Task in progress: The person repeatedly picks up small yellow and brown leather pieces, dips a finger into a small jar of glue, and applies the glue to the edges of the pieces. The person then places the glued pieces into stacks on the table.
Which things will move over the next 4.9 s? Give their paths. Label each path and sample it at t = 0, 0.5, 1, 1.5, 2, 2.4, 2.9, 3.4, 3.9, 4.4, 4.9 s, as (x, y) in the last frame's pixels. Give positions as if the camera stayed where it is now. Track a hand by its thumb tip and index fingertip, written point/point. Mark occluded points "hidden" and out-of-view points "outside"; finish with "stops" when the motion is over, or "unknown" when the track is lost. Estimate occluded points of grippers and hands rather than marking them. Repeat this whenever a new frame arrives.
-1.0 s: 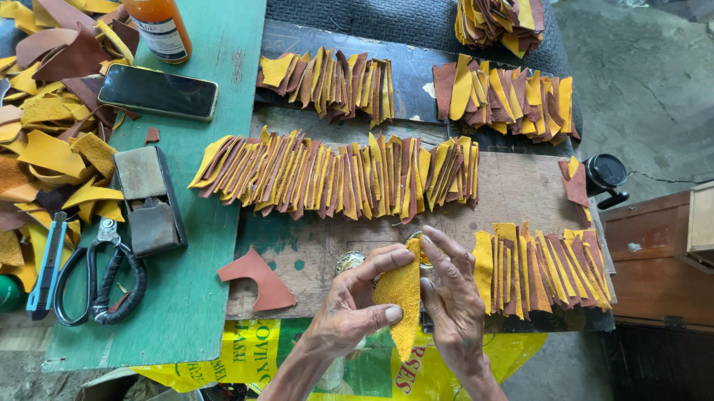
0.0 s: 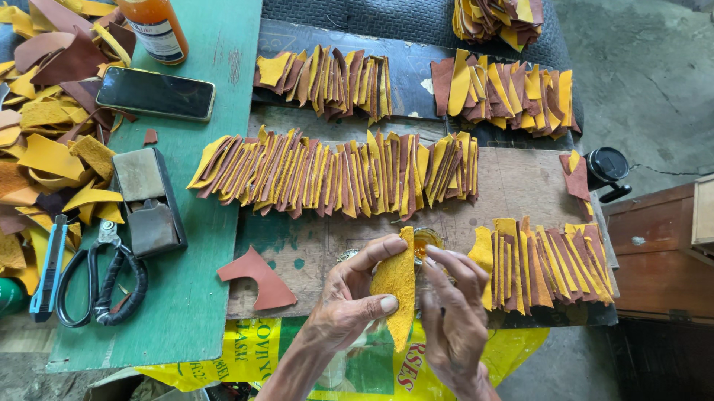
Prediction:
yellow triangular leather piece: (396, 286) (394, 281) (393, 276) (390, 264) (395, 264) (391, 260) (384, 253) (385, 246) (411, 234) (621, 199) (625, 174)
left hand: (391, 303)/(402, 247) (391, 297)/(398, 243) (391, 296)/(396, 241) (397, 292)/(389, 227) (401, 290)/(393, 227) (400, 284)/(389, 223) (396, 276)/(378, 216) (395, 268)/(373, 210) (417, 253)/(398, 196) (612, 220)/(637, 169) (611, 168)/(636, 148)
right hand: (430, 291)/(422, 267) (427, 298)/(418, 278) (430, 304)/(416, 287) (433, 321)/(427, 277) (429, 321)/(421, 279) (428, 320)/(420, 278) (412, 317)/(421, 282) (422, 304)/(431, 286) (440, 295)/(457, 272) (605, 248)/(642, 222) (625, 197)/(670, 183)

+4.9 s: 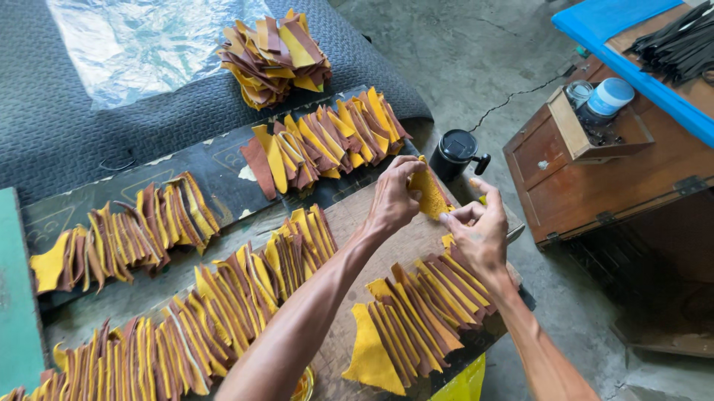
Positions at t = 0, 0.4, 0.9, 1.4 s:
right hand: (441, 216)/(471, 181) (441, 203)/(461, 172) (436, 206)/(453, 170) (447, 199)/(453, 159)

